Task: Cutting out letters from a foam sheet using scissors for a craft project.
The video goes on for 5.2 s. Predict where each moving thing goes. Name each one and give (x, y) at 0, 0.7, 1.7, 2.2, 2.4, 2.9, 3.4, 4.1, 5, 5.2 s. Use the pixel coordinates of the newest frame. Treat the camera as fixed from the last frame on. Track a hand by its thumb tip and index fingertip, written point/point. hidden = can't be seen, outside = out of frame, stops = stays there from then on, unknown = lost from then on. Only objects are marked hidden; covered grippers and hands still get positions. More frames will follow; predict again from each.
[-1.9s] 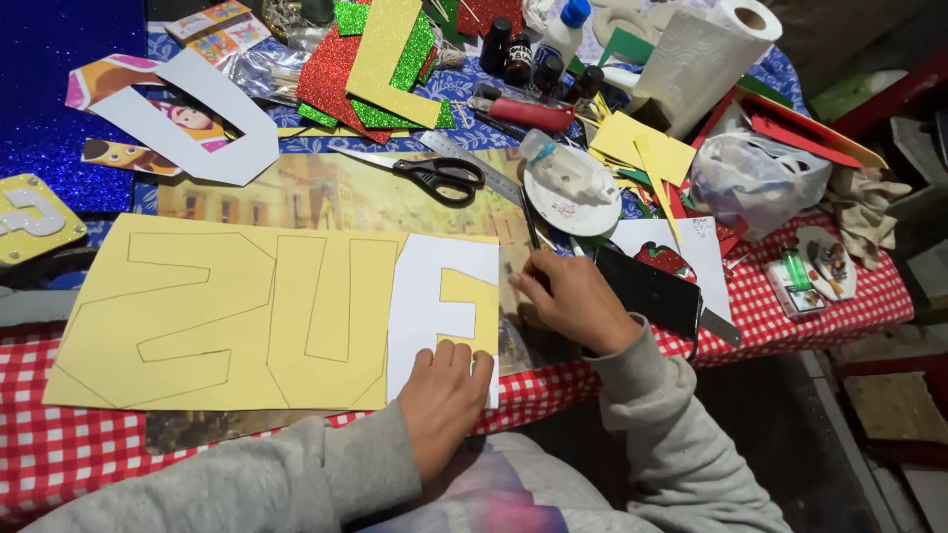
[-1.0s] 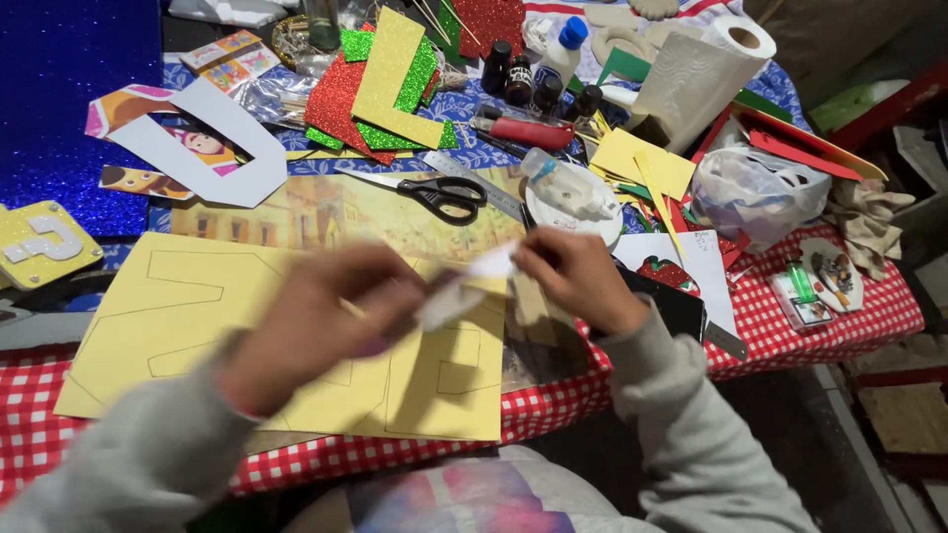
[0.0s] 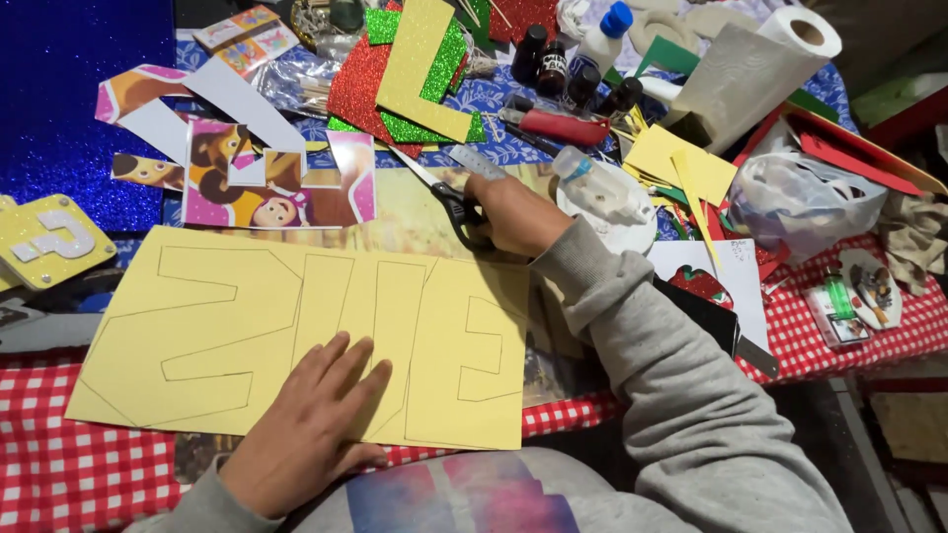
yellow foam sheet with traced letters: (304, 338) (334, 341) (255, 186) (356, 192) (349, 209) (267, 222) (276, 281) stops
black-handled scissors: (449, 198) (561, 319) (642, 299) (560, 209) (545, 214) (446, 388) (451, 376) stops
left hand: (385, 456)/(390, 364) (209, 344)/(75, 336) (9, 354)/outside (296, 366)/(290, 337) (293, 371)/(289, 346) (336, 356)/(335, 341) (344, 365)/(341, 353) stops
right hand: (478, 231)/(472, 202) (563, 362)/(557, 316) (605, 351)/(585, 285) (497, 237)/(517, 198) (487, 230)/(512, 204) (465, 437)/(410, 379) (464, 430)/(407, 371) (466, 424)/(408, 373) (458, 425)/(407, 370) (450, 420)/(415, 385)

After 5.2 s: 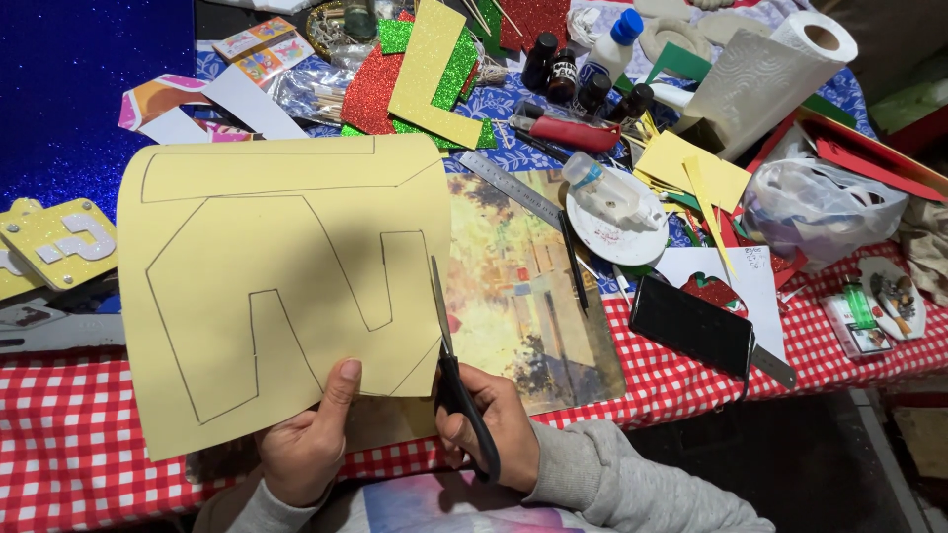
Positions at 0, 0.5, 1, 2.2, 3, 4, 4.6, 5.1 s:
yellow foam sheet with traced letters: (284, 281) (284, 283) (292, 294) (308, 300) (276, 295) (279, 298) (287, 290) (268, 272)
black-handled scissors: (453, 378) (452, 375) (460, 379) (464, 377) (477, 375) (467, 377) (470, 375) (481, 377)
left hand: (351, 366)/(347, 354) (352, 369)/(350, 358) (360, 381)/(358, 369) (362, 400)/(361, 381) (259, 410)/(272, 398) (249, 402)/(250, 415) (260, 399)/(277, 384) (300, 389)/(306, 380)
right hand: (454, 424)/(422, 389) (431, 417)/(425, 397) (440, 409)/(419, 392) (435, 405)/(418, 391) (489, 422)/(476, 413) (471, 417)/(477, 415) (470, 414)/(478, 415) (485, 419)/(484, 418)

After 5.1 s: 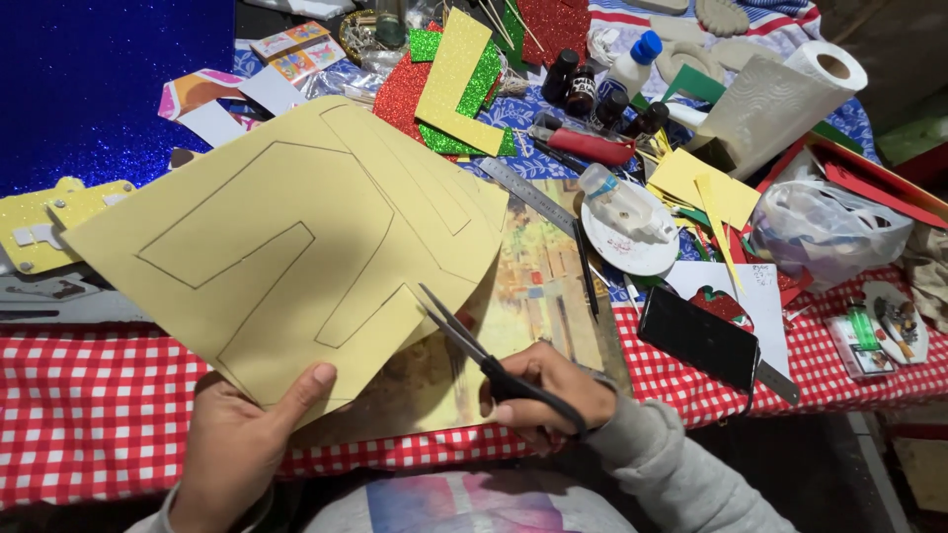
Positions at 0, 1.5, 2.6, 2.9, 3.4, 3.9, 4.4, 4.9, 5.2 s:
yellow foam sheet with traced letters: (296, 259) (342, 281) (345, 278) (359, 274) (371, 254) (379, 258) (379, 255) (386, 261) (392, 261)
black-handled scissors: (495, 370) (453, 372) (456, 373) (503, 353) (464, 321) stops
left hand: (322, 372)/(326, 365) (326, 406)/(331, 406) (318, 406)/(323, 397) (286, 388)/(300, 370) (273, 362)/(270, 359) (276, 359)/(269, 353) (283, 357)/(279, 348) (287, 358)/(284, 353) (293, 355)/(297, 339)
right hand: (498, 410)/(495, 410) (451, 420)/(442, 417) (459, 417)/(452, 412) (531, 396)/(515, 396) (499, 356)/(484, 353) (503, 355)/(497, 348) (503, 351)/(497, 347) (512, 353)/(506, 346) (508, 350)/(498, 343)

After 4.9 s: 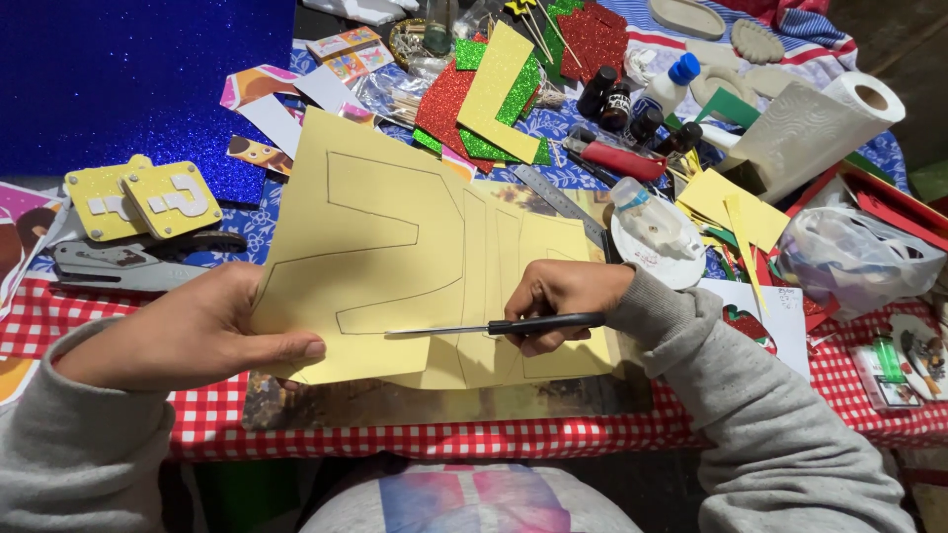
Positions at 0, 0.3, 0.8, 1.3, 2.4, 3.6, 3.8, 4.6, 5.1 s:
yellow foam sheet with traced letters: (422, 259) (429, 259) (431, 260) (438, 265) (440, 268) (466, 292) (472, 302) stops
black-handled scissors: (498, 327) (493, 324) (489, 325) (482, 329) (474, 335) (487, 399) (474, 410) (457, 423) (456, 422)
left hand: (324, 345)/(319, 340) (330, 342)/(333, 328) (337, 343)/(339, 327) (341, 343)/(341, 326) (345, 346)/(345, 338) (388, 370)/(398, 339) (396, 376)/(408, 342) (407, 374)/(411, 344) (408, 372)/(414, 342)
right hand: (538, 359)/(531, 352) (534, 356)/(523, 348) (530, 359)/(519, 350) (524, 361)/(509, 355) (502, 368)/(493, 359) (489, 442)/(487, 433) (476, 457)/(483, 456) (446, 464)/(446, 466) (445, 458)/(456, 466)

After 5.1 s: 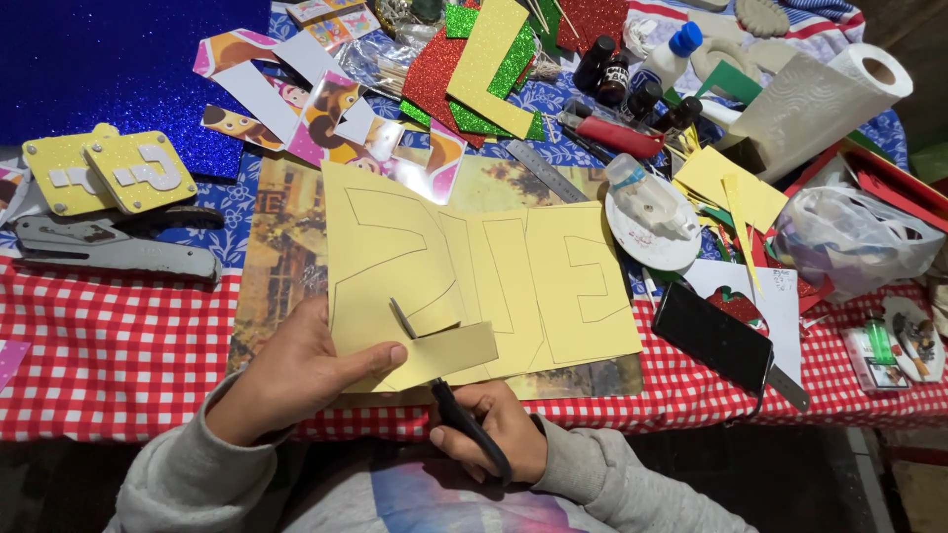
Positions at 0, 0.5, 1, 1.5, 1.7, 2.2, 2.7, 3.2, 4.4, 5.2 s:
yellow foam sheet with traced letters: (471, 281) (471, 283) (467, 293) (421, 277) (413, 271) (419, 276) (419, 279) (418, 280) (415, 284) (416, 289)
black-handled scissors: (449, 401) (450, 402) (454, 413) (505, 439) (513, 435) (495, 434) (498, 437) (494, 435) (478, 339) (474, 340)
left hand: (399, 351)/(405, 321) (405, 350)/(408, 314) (365, 258)/(410, 264) (380, 347)/(400, 324) (403, 351)/(433, 332) (435, 355)/(494, 362) (437, 356)/(494, 350) (441, 357)/(488, 348) (436, 366)/(486, 366) (431, 378)/(479, 386)
right hand: (437, 437)/(448, 445) (437, 429)/(429, 417) (447, 443)/(440, 438) (479, 462)/(457, 406) (481, 459)/(461, 383) (472, 441)/(456, 437) (471, 439)/(452, 420) (469, 439)/(451, 408) (466, 437)/(461, 410) (468, 436)/(471, 383)

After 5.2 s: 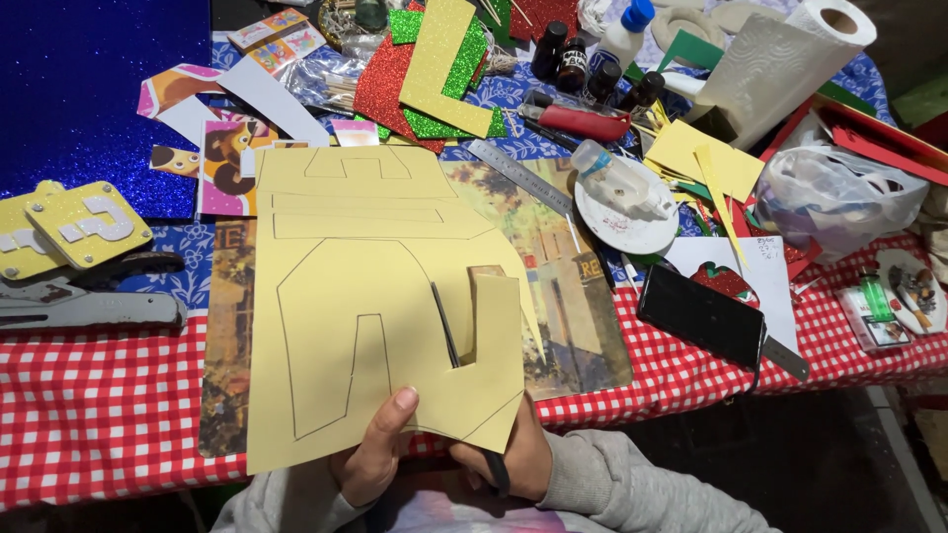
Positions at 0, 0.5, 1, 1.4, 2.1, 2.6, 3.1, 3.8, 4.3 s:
yellow foam sheet with traced letters: (385, 303) (389, 329) (389, 303) (394, 315) (408, 330) (425, 334) (420, 335) (378, 326) (367, 327)
black-handled scissors: (450, 348) (452, 381) (462, 390) (463, 388) (473, 396) (480, 393) (477, 392) (601, 447) (532, 378)
left hand: (408, 392)/(460, 394) (247, 338)/(320, 316) (351, 364)/(360, 331) (353, 363)/(362, 330) (366, 371)/(377, 342) (377, 371)/(389, 344) (376, 368)/(389, 335) (330, 354)/(349, 319) (345, 344)/(386, 299)
right hand: (453, 446)/(451, 392) (459, 456)/(447, 432) (452, 448)/(442, 378) (449, 433)/(437, 352) (481, 406)/(435, 398) (489, 399)/(445, 404) (489, 392)/(444, 397) (618, 482)/(621, 463) (563, 421)/(544, 388)

